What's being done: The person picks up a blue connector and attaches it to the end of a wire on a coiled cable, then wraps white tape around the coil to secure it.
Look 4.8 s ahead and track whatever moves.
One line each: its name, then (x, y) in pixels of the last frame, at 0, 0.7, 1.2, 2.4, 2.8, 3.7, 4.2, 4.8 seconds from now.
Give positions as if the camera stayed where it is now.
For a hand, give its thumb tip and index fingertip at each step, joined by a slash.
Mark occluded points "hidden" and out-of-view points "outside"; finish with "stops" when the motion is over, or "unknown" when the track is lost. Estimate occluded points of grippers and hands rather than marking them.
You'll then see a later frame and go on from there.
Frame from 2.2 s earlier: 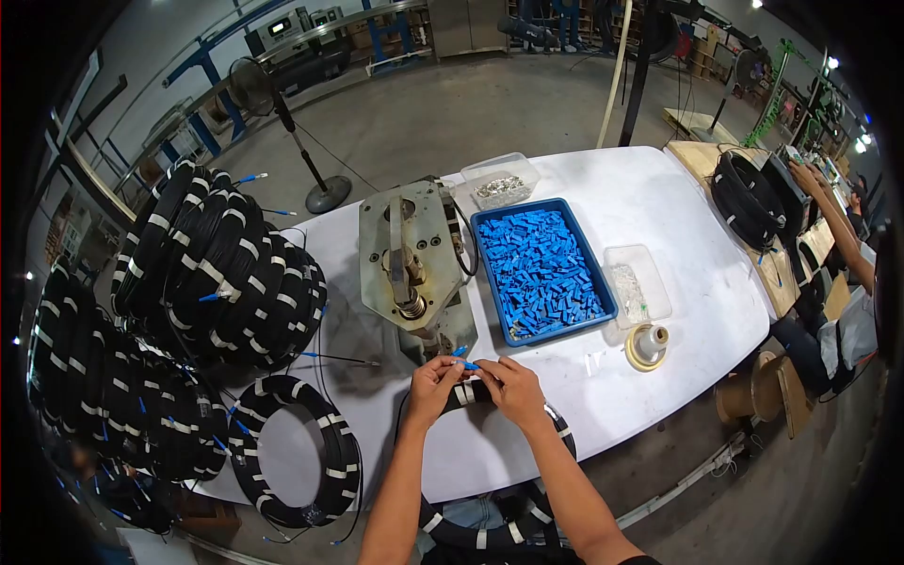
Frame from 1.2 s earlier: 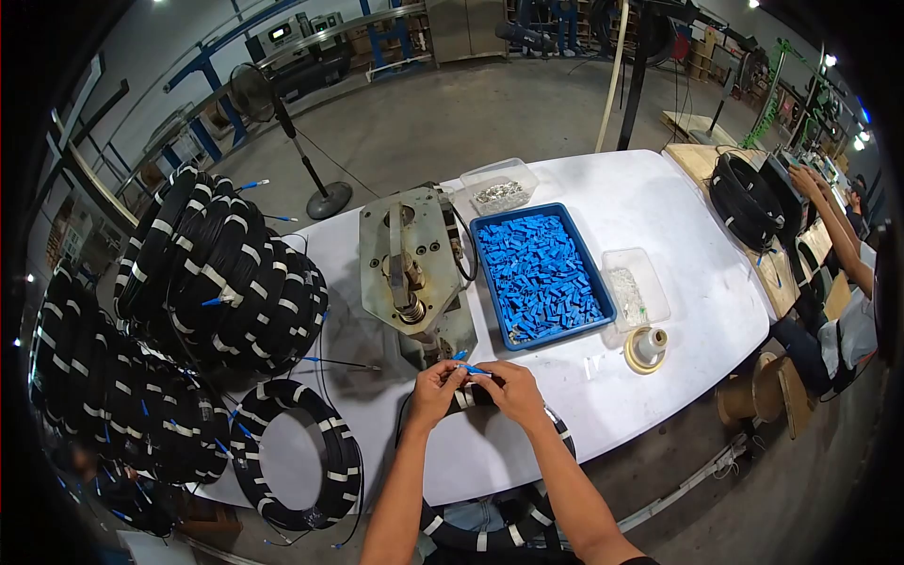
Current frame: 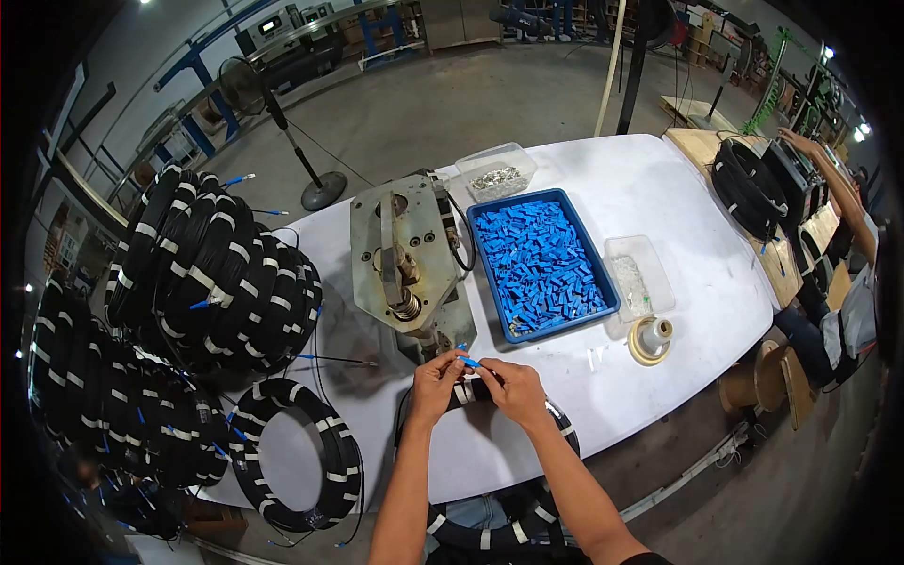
blue cable connector: (470, 363) (473, 364) (471, 363) (453, 364) (454, 361) (463, 342) (462, 344) (457, 348)
left hand: (461, 359)/(468, 355) (467, 362)/(472, 358) (462, 363)/(468, 356) (456, 368)/(456, 358) (447, 406)/(418, 379) (394, 440)/(392, 416) (382, 439)/(378, 416) (418, 446)/(399, 430)
right hand: (480, 370)/(482, 366) (480, 370)/(482, 366) (481, 369)/(481, 366) (487, 378)/(497, 357) (476, 409)/(486, 365) (542, 412)/(550, 396) (531, 420)/(543, 390) (534, 427)/(541, 388)

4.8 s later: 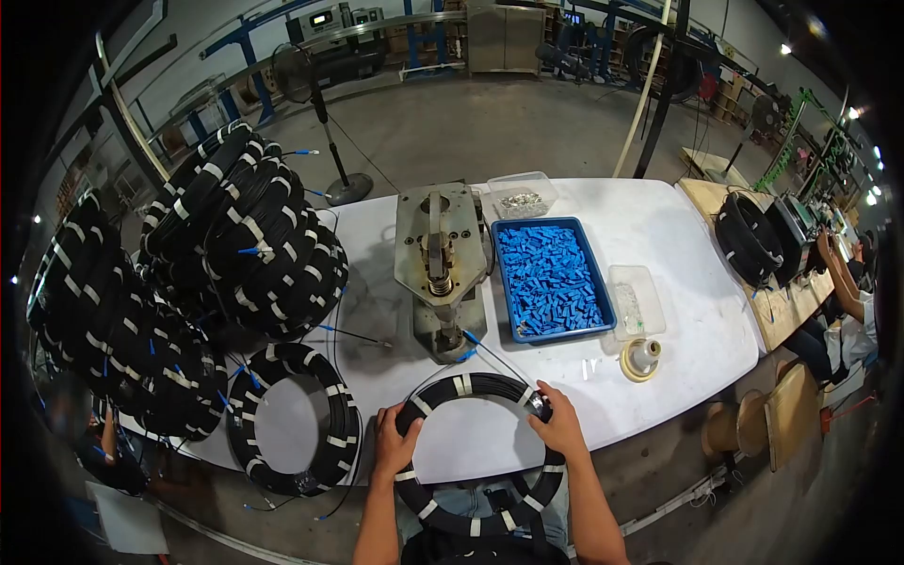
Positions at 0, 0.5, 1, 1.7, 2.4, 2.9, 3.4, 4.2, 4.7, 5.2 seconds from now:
left hand: (420, 423)/(403, 407) (430, 415)/(404, 389) (426, 421)/(394, 397) (452, 399)/(445, 359) (440, 397)/(430, 375) (439, 404)/(424, 370) (439, 391)/(429, 370) (466, 383)/(460, 358) (450, 387)/(447, 364) (446, 388)/(441, 367)
right hand: (528, 419)/(539, 384) (508, 401)/(502, 372) (505, 401)/(497, 367) (494, 393)/(474, 362) (527, 420)/(538, 390) (505, 369)/(508, 351) (523, 416)/(533, 383) (485, 368)/(478, 363) (503, 352)/(498, 347) (529, 390)/(528, 369)

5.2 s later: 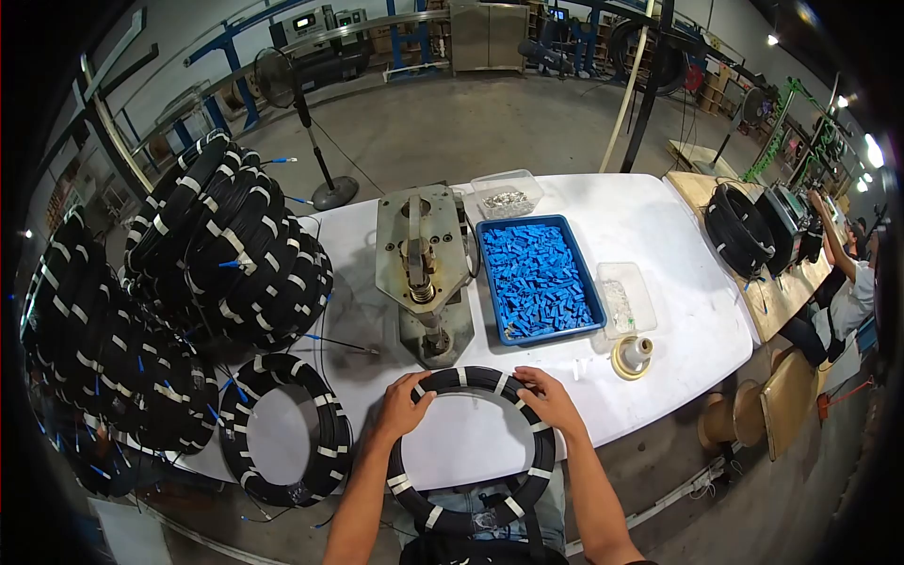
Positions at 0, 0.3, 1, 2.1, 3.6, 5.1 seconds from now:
black cable coil with white tape bands: (470, 451) (470, 444) (466, 440) (464, 381) (463, 387) (457, 442)
blue cable connector: hidden hidden hidden hidden (557, 190) (456, 262)
left hand: (434, 394)/(428, 373) (428, 392)/(418, 371) (405, 424)/(393, 393) (436, 366)/(452, 302) (423, 395)/(397, 335) (441, 404)/(420, 376)
right hand: (519, 393)/(517, 372) (504, 380)/(500, 360) (495, 396)/(489, 360) (482, 352)/(466, 294) (559, 315)/(543, 319) (496, 347)/(499, 348)

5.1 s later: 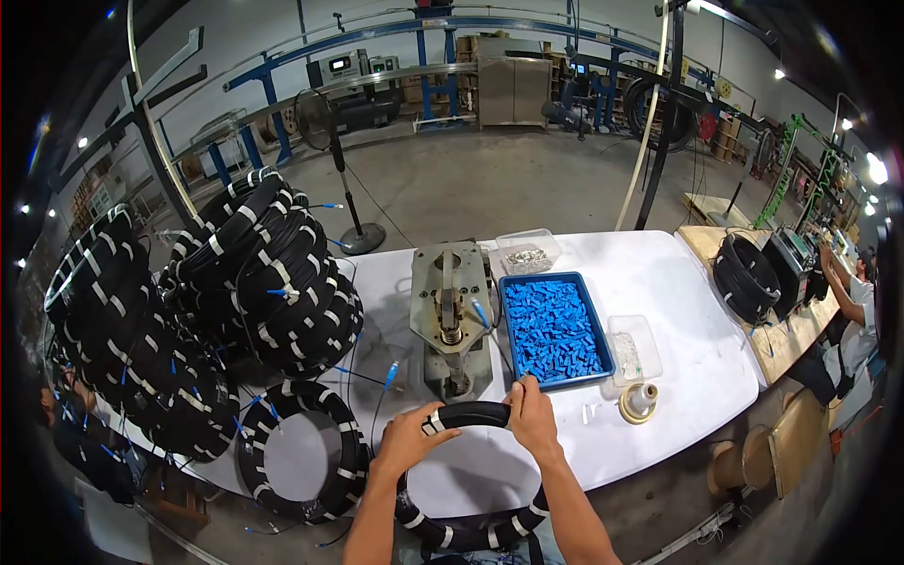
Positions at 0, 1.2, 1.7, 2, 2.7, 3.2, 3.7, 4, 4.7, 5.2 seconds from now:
blue cable connector: (480, 312) (484, 349) stops
thin roll of white tape: (637, 404) (637, 404) (637, 404) (637, 404) (637, 404) (640, 403) (648, 399) (631, 405) (488, 459) (462, 465)
left hand: (460, 434)/(443, 409) (450, 427)/(433, 415) (452, 424)/(437, 407) (465, 423)/(460, 408) (613, 419)/(617, 402) (628, 407)/(630, 386) (629, 400)/(634, 384) (604, 402)/(608, 388) (467, 460)/(466, 446) (458, 467)/(463, 463)
right hand: (513, 387)/(515, 389) (469, 422)/(478, 402) (473, 420)/(480, 402) (493, 425)/(498, 408) (635, 426)/(643, 418) (633, 414)/(665, 396) (641, 415)/(681, 399) (622, 424)/(658, 399) (516, 450)/(493, 476) (474, 473)/(469, 455)

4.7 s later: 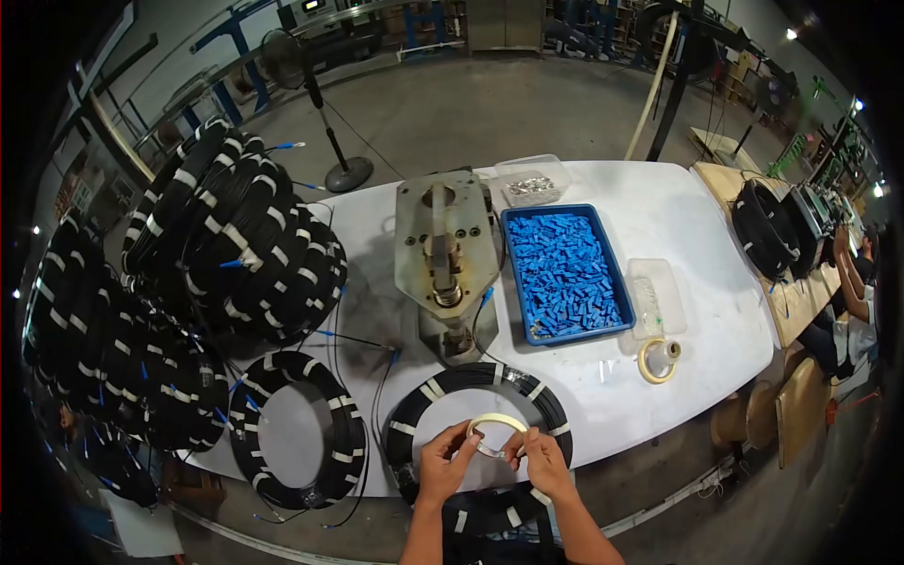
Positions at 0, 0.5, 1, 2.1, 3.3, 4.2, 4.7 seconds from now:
thin roll of white tape: (497, 434) (468, 441) (489, 438) (488, 432) (492, 430) (469, 429) (471, 423)
left hand: (474, 438)/(472, 421) (464, 442)/(469, 436) (456, 442)/(472, 438) (459, 445)/(456, 437) (480, 450)/(475, 435) (490, 454)/(481, 446) (489, 449)/(480, 443)
right hand: (530, 429)/(504, 455) (483, 460)/(477, 438) (505, 441)/(509, 426) (493, 461)/(500, 446) (509, 425)/(506, 412) (492, 447)/(493, 438) (491, 442)/(493, 430)

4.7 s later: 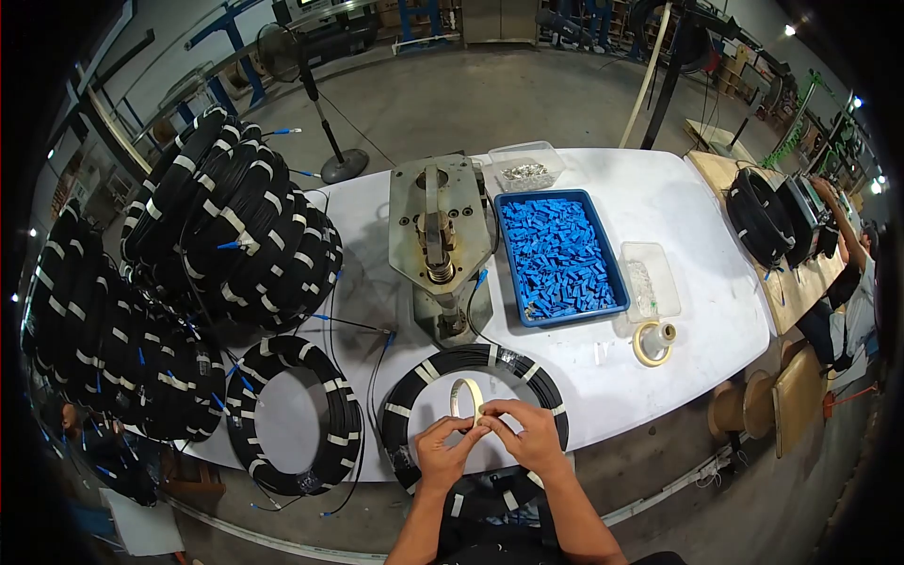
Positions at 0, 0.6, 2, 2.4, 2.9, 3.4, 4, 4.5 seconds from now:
black cable coil with white tape bands: (475, 429) (475, 429) (475, 429) (476, 430) (476, 430) (484, 440) (479, 384) (486, 385)
blue cable connector: (482, 277) (482, 277) (482, 277) (482, 277) (480, 279) (440, 286) (393, 322) (378, 314)
thin roll of white tape: (466, 403) (468, 404) (472, 405) (478, 389) (474, 390) (498, 443) (495, 404) (484, 410)
left hand: (484, 429)/(475, 422) (490, 424)/(478, 419) (471, 398)/(471, 391) (456, 371)/(440, 343) (451, 374)/(438, 351) (449, 428)/(435, 391) (463, 374)/(470, 323) (481, 398)/(462, 330)
right hand: (486, 420)/(488, 408) (496, 418)/(496, 414) (472, 399)/(470, 388) (487, 364)/(485, 369) (484, 369)/(480, 370) (484, 448)/(493, 442) (483, 387)/(487, 383) (480, 388)/(479, 381)

